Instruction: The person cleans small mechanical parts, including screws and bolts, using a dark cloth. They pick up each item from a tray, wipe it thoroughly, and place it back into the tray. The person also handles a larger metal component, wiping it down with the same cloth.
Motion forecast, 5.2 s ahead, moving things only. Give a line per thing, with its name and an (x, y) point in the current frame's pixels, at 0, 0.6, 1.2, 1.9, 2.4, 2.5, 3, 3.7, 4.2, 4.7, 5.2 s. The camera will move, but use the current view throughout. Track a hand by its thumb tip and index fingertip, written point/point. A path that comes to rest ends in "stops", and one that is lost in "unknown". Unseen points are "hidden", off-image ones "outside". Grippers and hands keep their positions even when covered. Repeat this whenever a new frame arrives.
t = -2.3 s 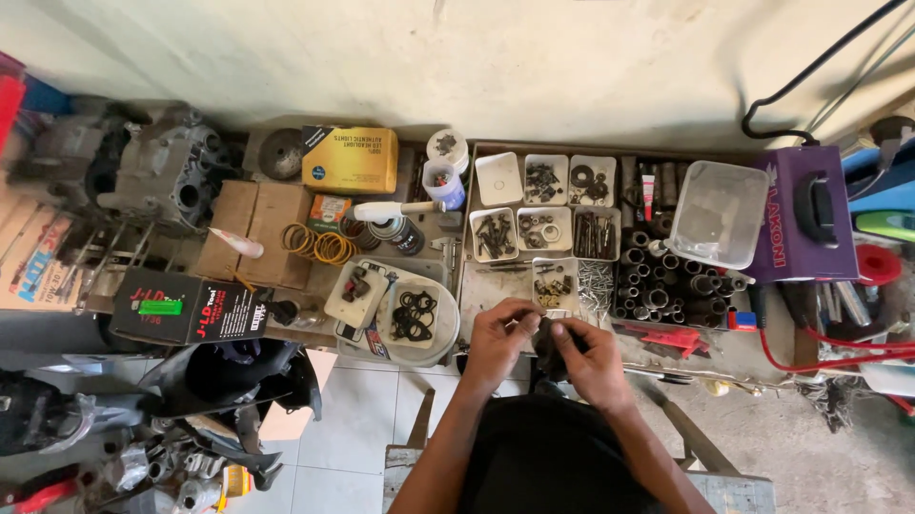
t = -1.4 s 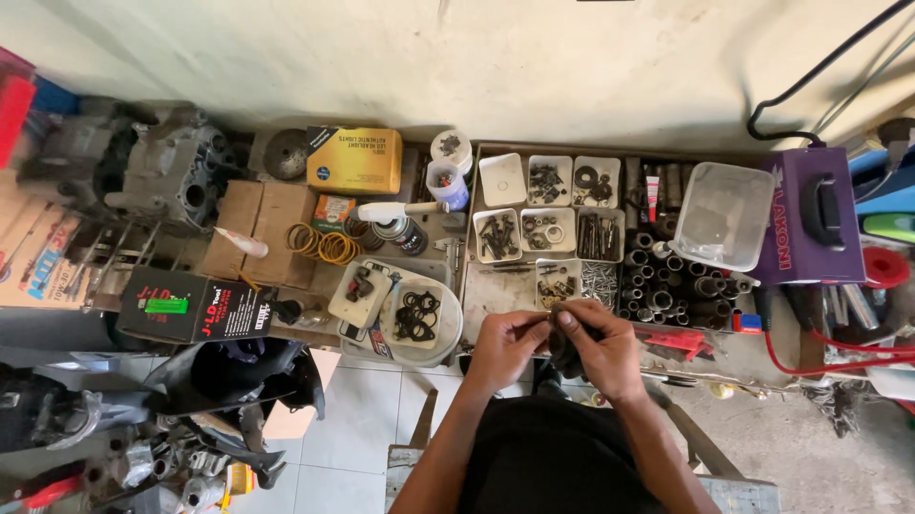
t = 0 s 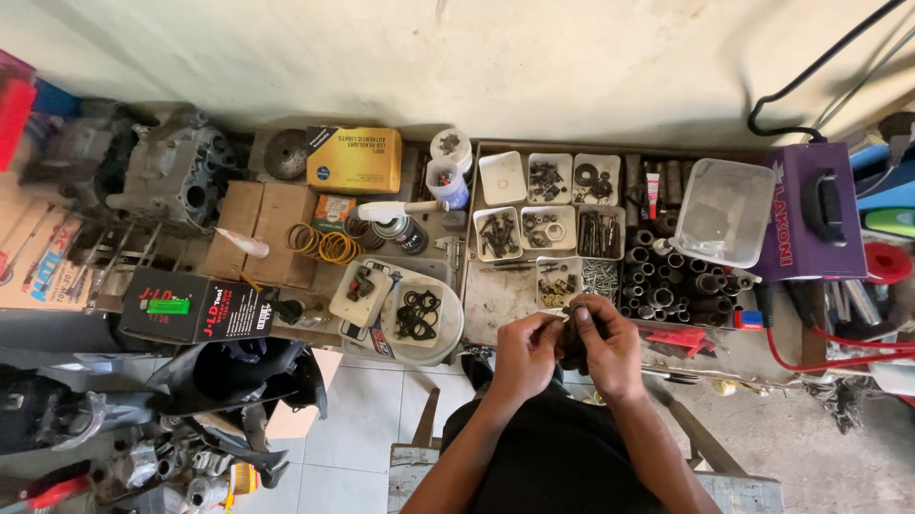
dark cloth: (573, 344) (574, 340) (577, 341) (568, 339) (560, 344) (560, 345) (557, 339) (549, 329) stops
thin metal bit: hidden hidden hidden hidden (550, 313) (552, 312) (549, 310) (534, 303) (531, 309) (528, 312) (525, 319)
left hand: (559, 325)/(568, 326) (557, 320)/(568, 342) (563, 322)/(568, 339) (561, 320)/(564, 319) (543, 310)/(556, 337) (543, 308)/(556, 331) (540, 307)/(553, 330) (528, 294)/(532, 320) (529, 298)/(533, 312) (524, 299)/(526, 331) (526, 319)/(530, 318)
right hand: (577, 312)/(569, 314) (579, 310)/(572, 315) (582, 309)/(575, 315) (571, 310)/(568, 315) (561, 314)/(559, 317) (563, 311)/(560, 315) (560, 308)/(559, 314) (550, 303)/(550, 303) (552, 305)/(547, 307) (541, 319)/(540, 315) (541, 323)/(540, 322)

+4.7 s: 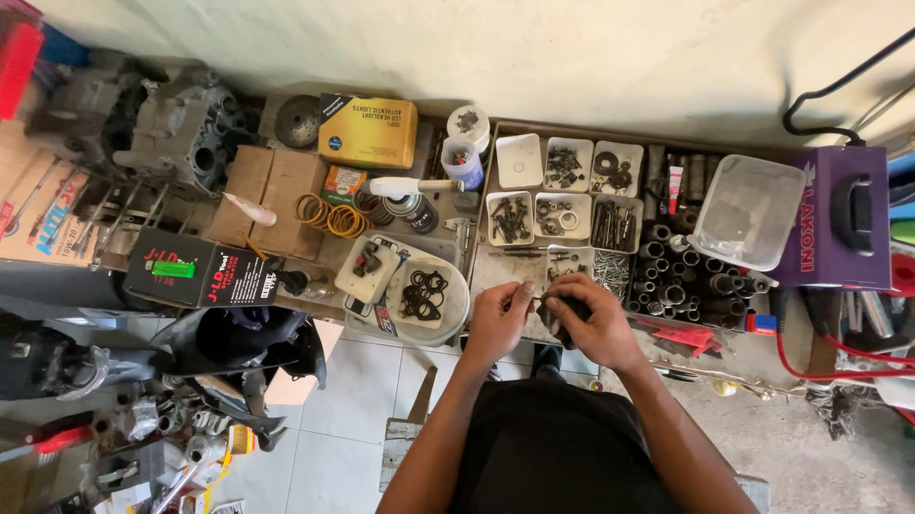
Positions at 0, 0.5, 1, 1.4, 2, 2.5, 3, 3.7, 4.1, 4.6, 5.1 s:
thin metal bit: (535, 298) (531, 305) (527, 300) (523, 298) (517, 289) (523, 290) (525, 292) (531, 298) (537, 301) (543, 302) (546, 293)
left hand: (531, 285)/(531, 317) (532, 306)/(537, 304) (526, 302)/(531, 299) (525, 304)/(530, 298) (522, 296)/(522, 287) (526, 298)/(526, 285) (529, 299)/(531, 291) (531, 303)/(537, 295) (535, 304)/(542, 297) (544, 306)/(550, 299) (538, 299)/(544, 293)
right hand: (547, 306)/(546, 302) (547, 310)/(546, 309) (555, 301)/(550, 294) (545, 305)/(535, 299) (567, 296)/(556, 290) (562, 297)/(550, 291) (563, 298)/(551, 292) (561, 301)/(548, 302) (561, 303)/(550, 308) (571, 298)/(559, 307) (576, 295)/(559, 295)

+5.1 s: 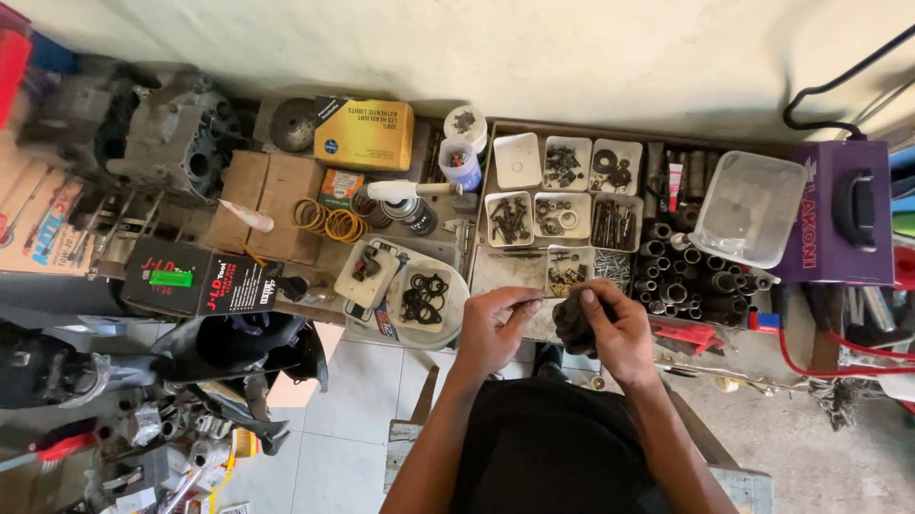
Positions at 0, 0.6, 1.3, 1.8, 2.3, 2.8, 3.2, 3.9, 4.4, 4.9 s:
dark cloth: (575, 323) (563, 332) (672, 392) (689, 431) (689, 421) (689, 414) (681, 392) (617, 339) (554, 275) (541, 261)
thin metal bit: (548, 298) (539, 305) (600, 234) hidden hidden hidden hidden hidden hidden hidden
long dark metal bit: (516, 254) (516, 254) (516, 254) (516, 254) (516, 254) (518, 257) (520, 259) (515, 285) hidden hidden
left hand: (540, 304)/(545, 298) (543, 305)/(545, 304) (612, 230)/(595, 259) (620, 209)/(608, 212) (637, 219)/(618, 228) (555, 226)/(549, 235) (516, 274)/(516, 257) (504, 300)/(504, 282) (532, 293)/(540, 278) (527, 272)/(541, 264)
right hand: (578, 299)/(561, 300) (543, 316)/(542, 305) (673, 368)/(671, 366) (700, 407)/(696, 407) (699, 398)/(694, 400) (702, 388)/(700, 389) (688, 366)/(681, 369) (627, 304)/(619, 297) (543, 267)/(553, 252) (542, 271)/(541, 248)

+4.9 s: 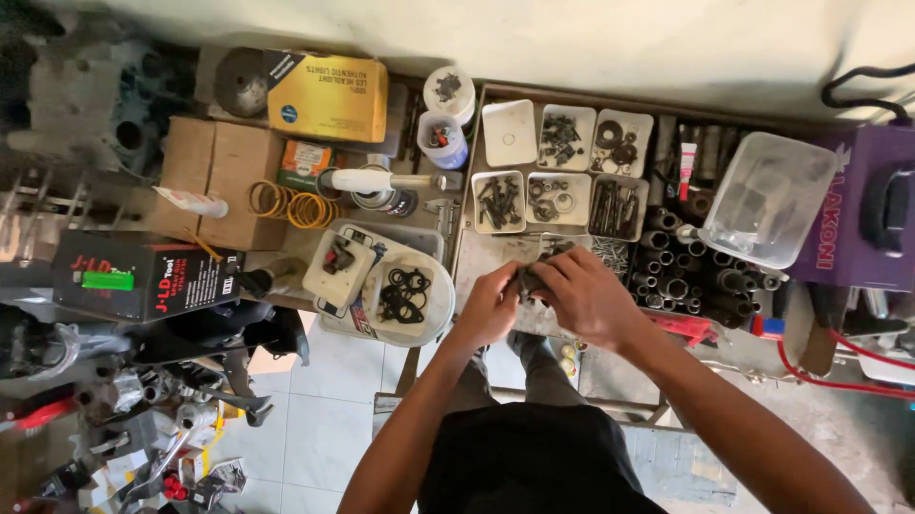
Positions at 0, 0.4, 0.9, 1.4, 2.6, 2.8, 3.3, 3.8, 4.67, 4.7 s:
dark cloth: (533, 281) (553, 299) (558, 305) (582, 277) (523, 349) (517, 366) (553, 353) (540, 349) (572, 370) (572, 368)
long dark metal bit: hidden hidden hidden (517, 283) (506, 338) (503, 332) (508, 335) (510, 307) (517, 340) (516, 340)
left hand: (517, 289)/(533, 281) (518, 295)/(537, 289) (514, 295)/(541, 287) (505, 299)/(514, 298) (520, 349)/(521, 330) (522, 343)/(523, 331) (486, 319)/(492, 316) (512, 316)/(514, 307) (489, 330)/(482, 312) (488, 329)/(481, 312)
right hand: (534, 293)/(533, 267) (548, 296)/(543, 282) (552, 295)/(547, 295) (580, 283)/(586, 259) (518, 341)/(515, 346) (516, 360)/(512, 361) (554, 359)/(547, 335) (538, 361)/(544, 332) (595, 343)/(575, 331) (590, 343)/(576, 328)

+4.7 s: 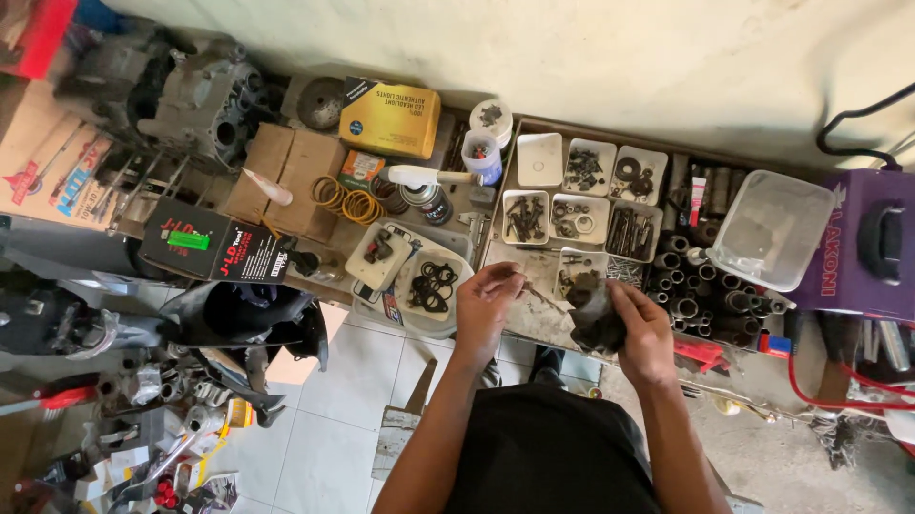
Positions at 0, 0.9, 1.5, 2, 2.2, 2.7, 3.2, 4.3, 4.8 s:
dark cloth: (595, 314) (565, 285) (569, 305) (573, 308) (577, 309) (568, 320) (574, 314) (588, 306) (581, 288)
long dark metal bit: (545, 297) (527, 284) hidden hidden hidden hidden hidden hidden hidden
left hand: (523, 278)/(518, 267) (524, 277)/(529, 273) (558, 296)/(556, 289) (559, 300)/(565, 286) (563, 298)/(558, 287) (560, 309)/(561, 313) (570, 299)/(577, 305) (563, 297)/(564, 324) (564, 294)/(564, 305)
right hand: (612, 289)/(600, 280) (589, 306)/(588, 296) (580, 314)/(578, 299) (593, 307)/(580, 306) (598, 302)/(587, 300) (567, 309)/(563, 297) (585, 293)/(588, 291) (603, 284)/(602, 280) (580, 297)/(575, 287)

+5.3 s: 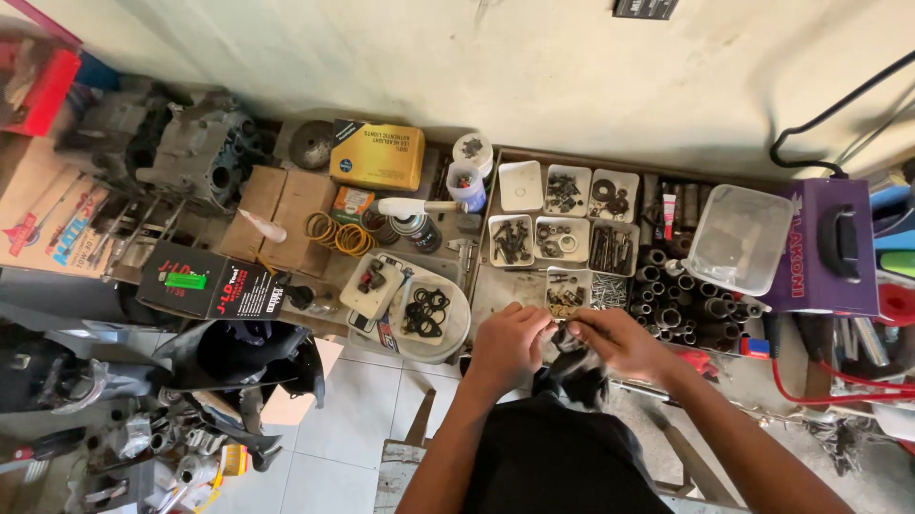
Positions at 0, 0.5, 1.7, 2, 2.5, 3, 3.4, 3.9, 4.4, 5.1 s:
dark cloth: (575, 357) (584, 345) (565, 333) (551, 342) (532, 334) (559, 342) (564, 318) (569, 314) (568, 326) (577, 323)
long dark metal bit: hidden hidden (507, 312) (495, 313) (514, 282) (520, 277) hidden hidden hidden hidden
left hand: (545, 327)/(547, 329) (548, 319)/(554, 325) (520, 317)/(535, 312) (511, 312)/(528, 308) (518, 301)/(525, 294) (518, 299)/(530, 295) (547, 314)/(558, 311) (554, 318)/(568, 326) (545, 319)/(550, 318) (538, 317)/(529, 340)
right hand: (568, 327)/(577, 346) (582, 323)/(580, 336) (583, 326)/(566, 322) (575, 332)/(557, 329) (543, 334)/(541, 323) (572, 325)/(563, 314) (575, 304)/(564, 297) (565, 307)/(574, 298) (569, 305)/(565, 310) (594, 297)/(587, 300)

